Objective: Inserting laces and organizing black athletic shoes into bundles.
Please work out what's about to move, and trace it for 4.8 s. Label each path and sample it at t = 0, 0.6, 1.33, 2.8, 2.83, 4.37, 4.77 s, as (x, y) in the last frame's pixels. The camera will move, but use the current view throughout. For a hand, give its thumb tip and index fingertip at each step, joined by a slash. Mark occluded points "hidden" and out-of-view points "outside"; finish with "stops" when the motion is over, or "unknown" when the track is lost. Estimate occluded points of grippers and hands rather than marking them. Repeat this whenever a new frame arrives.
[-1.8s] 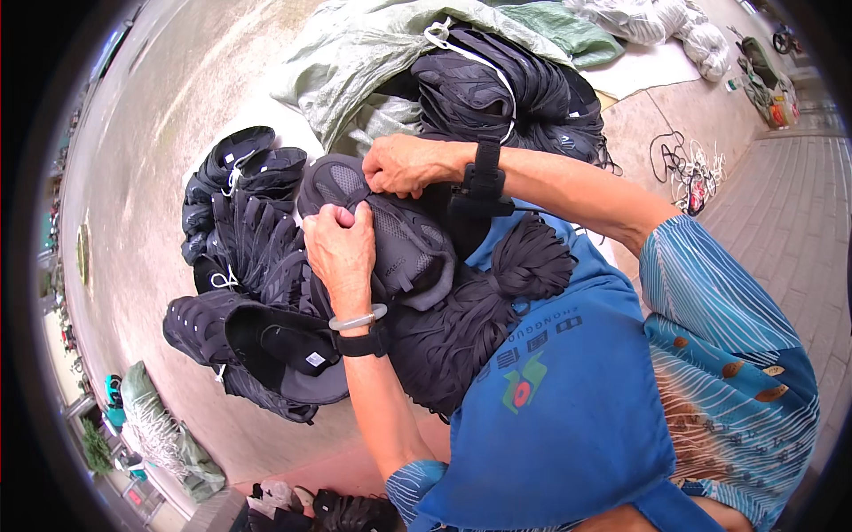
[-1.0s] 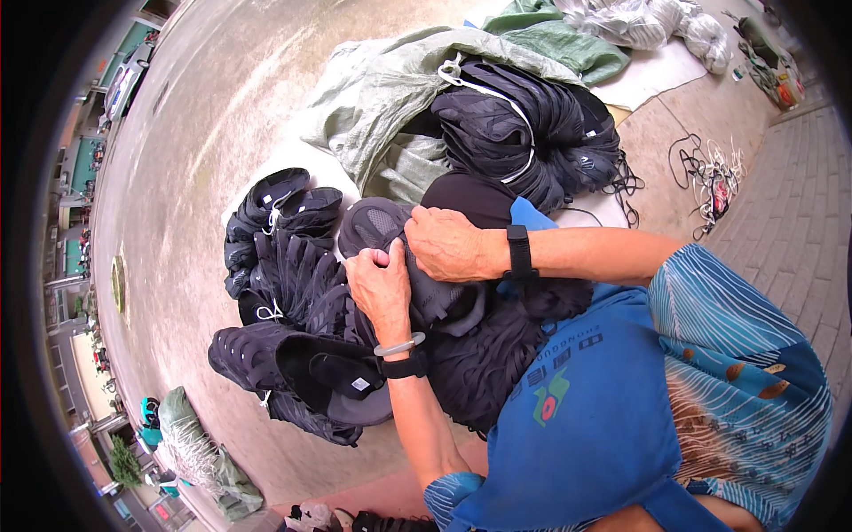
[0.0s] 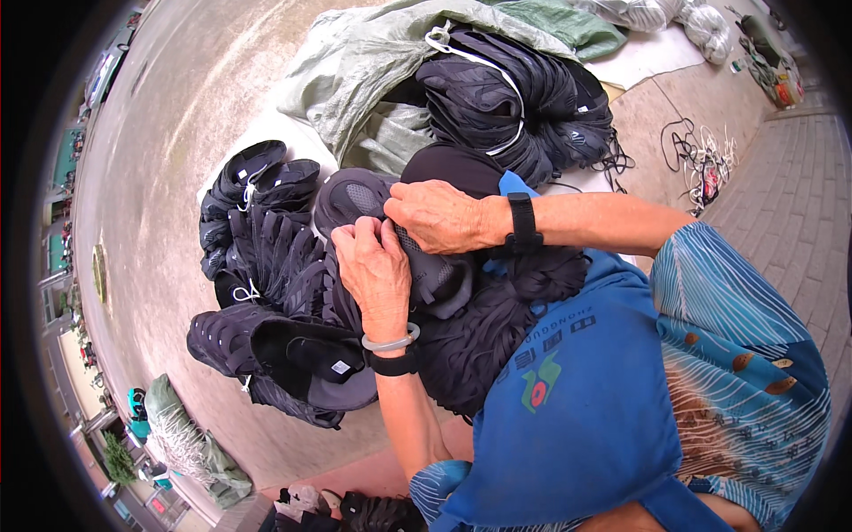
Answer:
dark grey flat shoelace: (382, 219) (377, 215) (380, 215) (382, 205) (387, 198) (350, 234) (363, 239)
left hand: (388, 225)/(376, 229) (379, 233)/(366, 233) (382, 224)/(370, 225) (377, 225)/(369, 225) (376, 223)/(370, 224) (352, 235)/(348, 234) (372, 247)/(351, 241)
right hand: (409, 232)/(404, 219) (407, 204)/(401, 198) (390, 201)/(392, 184) (401, 186)/(396, 176) (401, 172)/(395, 163) (355, 232)/(357, 225) (378, 240)/(381, 233)

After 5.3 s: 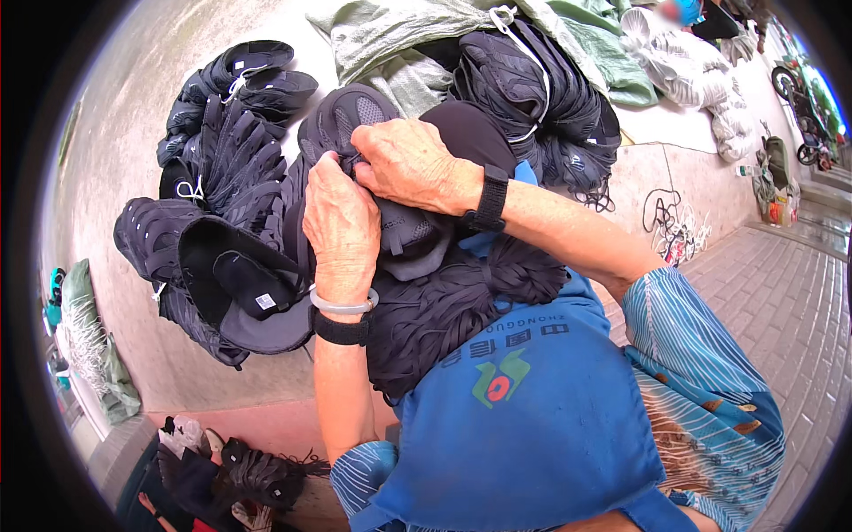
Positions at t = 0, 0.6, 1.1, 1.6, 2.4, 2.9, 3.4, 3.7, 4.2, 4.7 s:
dark grey mesh shoe upper: (377, 184) (375, 184) (375, 185) (370, 176) (364, 175) (372, 161) (373, 177) stops
dark grey flat shoelace: (349, 160) (345, 161) (341, 169) (351, 165) (434, 206) (414, 157) (359, 157) (359, 164) (362, 226) (357, 246)
left hand: (352, 180)/(331, 155) (341, 178)/(329, 153) (334, 184)/(335, 160) (391, 210)/(341, 181) (401, 209)/(346, 187) (422, 234)/(374, 178) (403, 261)/(373, 194) (330, 216)/(335, 208) (338, 217)/(353, 223) (345, 197)/(366, 207)
right hand: (360, 166)/(375, 153) (361, 171)/(369, 157) (359, 177)/(364, 160) (397, 198)/(417, 189) (710, 155)/(676, 181) (594, 110)/(591, 116) (380, 162)/(395, 153) (372, 189)/(387, 170) (388, 249)/(390, 242) (438, 374)/(438, 354)

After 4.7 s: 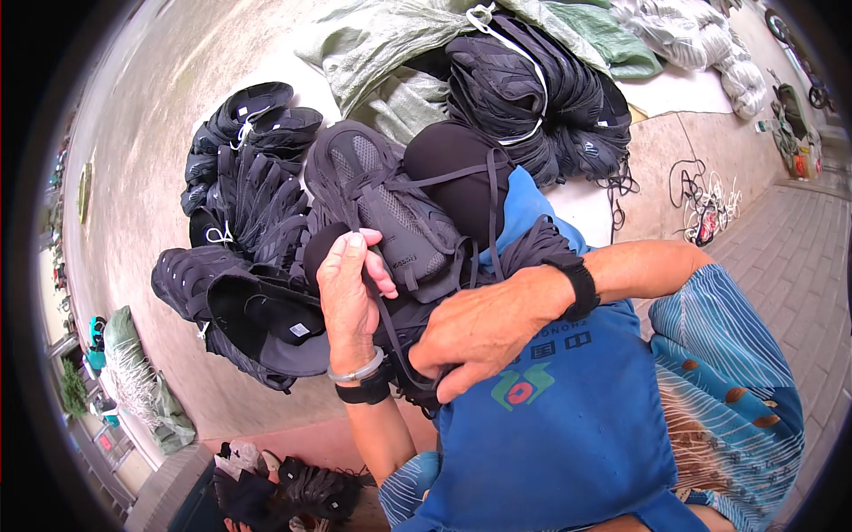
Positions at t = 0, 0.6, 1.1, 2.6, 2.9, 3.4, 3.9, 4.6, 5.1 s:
dark grey flat shoelace: (369, 277) (374, 246) (388, 291) (342, 231) (344, 246) (360, 237) stops
left hand: (353, 232)/(375, 237) (355, 254)/(384, 259) (381, 236)/(390, 237) (313, 255)/(338, 266) (328, 274)/(352, 283) (385, 298)/(405, 303) (375, 284)/(392, 286) (349, 293)/(377, 292) (351, 290)/(375, 292)
right hand: (456, 388)/(457, 368) (411, 239)/(413, 237) (453, 394)/(457, 374) (418, 238)/(414, 195) (418, 197)/(412, 178) (388, 168)/(386, 161) (386, 167)/(393, 161) (381, 173)/(377, 166) (385, 172)/(382, 166)

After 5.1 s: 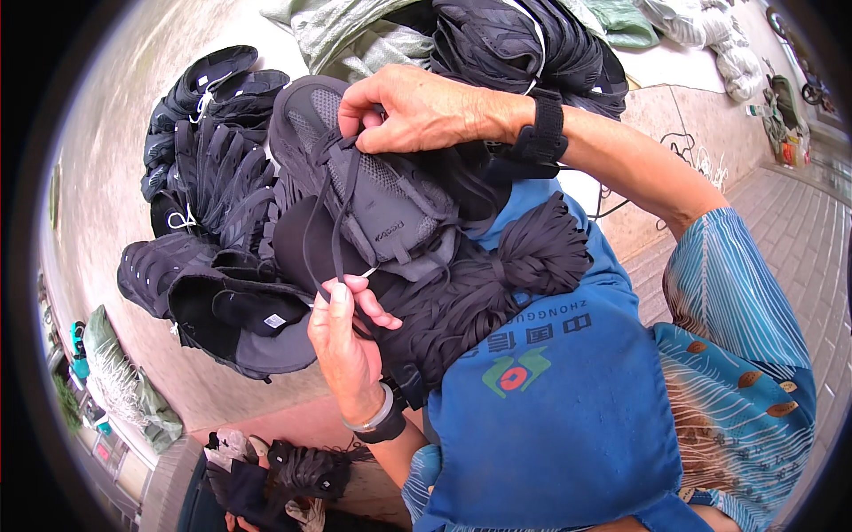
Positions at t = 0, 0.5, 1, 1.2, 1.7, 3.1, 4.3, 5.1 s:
dark grey flat shoelace: (339, 217) (348, 222) (354, 238) (337, 238) (364, 278) (373, 260) (351, 147) (354, 152)
left hand: (330, 284)/(358, 283) (328, 293)/(354, 297) (345, 349)/(377, 361) (304, 349)/(353, 359) (193, 512)/(203, 516) (370, 205)/(389, 209) (233, 516)/(235, 513) (260, 286)/(256, 255)
right hand: (365, 140)/(361, 132) (355, 131)/(369, 137) (361, 121)/(376, 121) (357, 121)/(375, 119) (450, 56)/(445, 76) (422, 314)/(411, 305) (492, 55)/(505, 67) (438, 199)/(423, 181)

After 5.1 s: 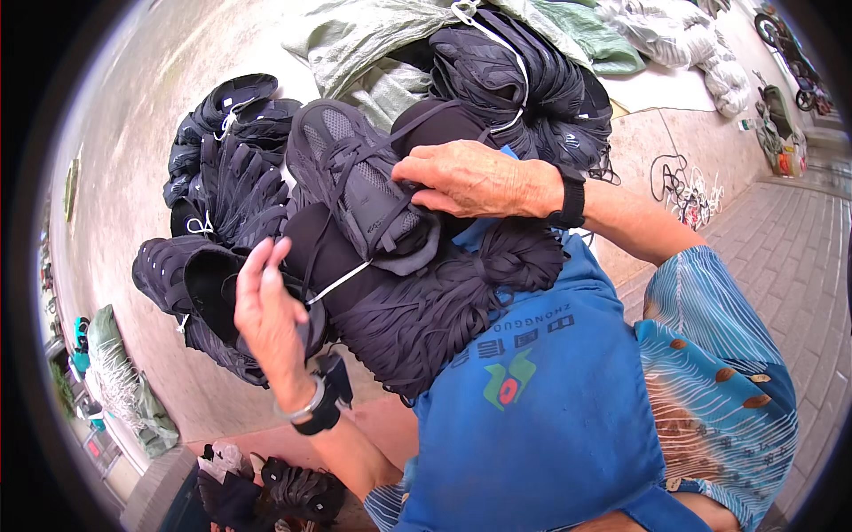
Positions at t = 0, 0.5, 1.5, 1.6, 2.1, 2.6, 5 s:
dark grey flat shoelace: (353, 160) (361, 155) (344, 162) (344, 162) (341, 162) (343, 161) (336, 159)
left hand: (266, 266)/(266, 243) (305, 207)/(303, 209) (323, 213)/(322, 212) (320, 210)/(317, 209) (311, 192)/(318, 195) (312, 182)/(315, 182) (331, 186)/(334, 176)
right hand: (421, 200)/(408, 185) (489, 159)/(491, 150) (380, 145)/(388, 142) (376, 141)/(385, 138) (378, 149)/(383, 145) (376, 139)/(381, 137) (360, 176)/(364, 165)

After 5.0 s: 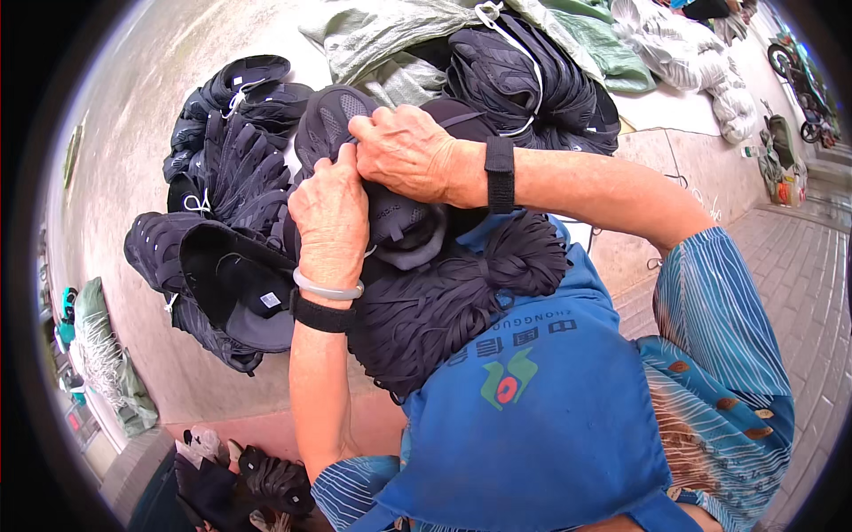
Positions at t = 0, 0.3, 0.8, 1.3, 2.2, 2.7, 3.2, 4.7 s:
dark grey flat shoelace: (350, 144) (351, 146) (359, 226) (397, 279) (470, 247) (379, 242) (353, 164) (366, 171)
left hand: (342, 171)/(346, 161) (347, 167)/(347, 159) (363, 241)/(341, 230) (380, 176)/(407, 181) (419, 234)/(420, 237) (370, 177)/(380, 187) (366, 188)/(346, 175) (355, 210)/(357, 247)
right hand: (373, 163)/(378, 154) (380, 164)/(379, 155) (394, 248)/(384, 242) (489, 526)/(484, 508) (522, 311)/(517, 332) (427, 378)/(441, 356) (385, 158)/(380, 143) (386, 140)/(390, 155)

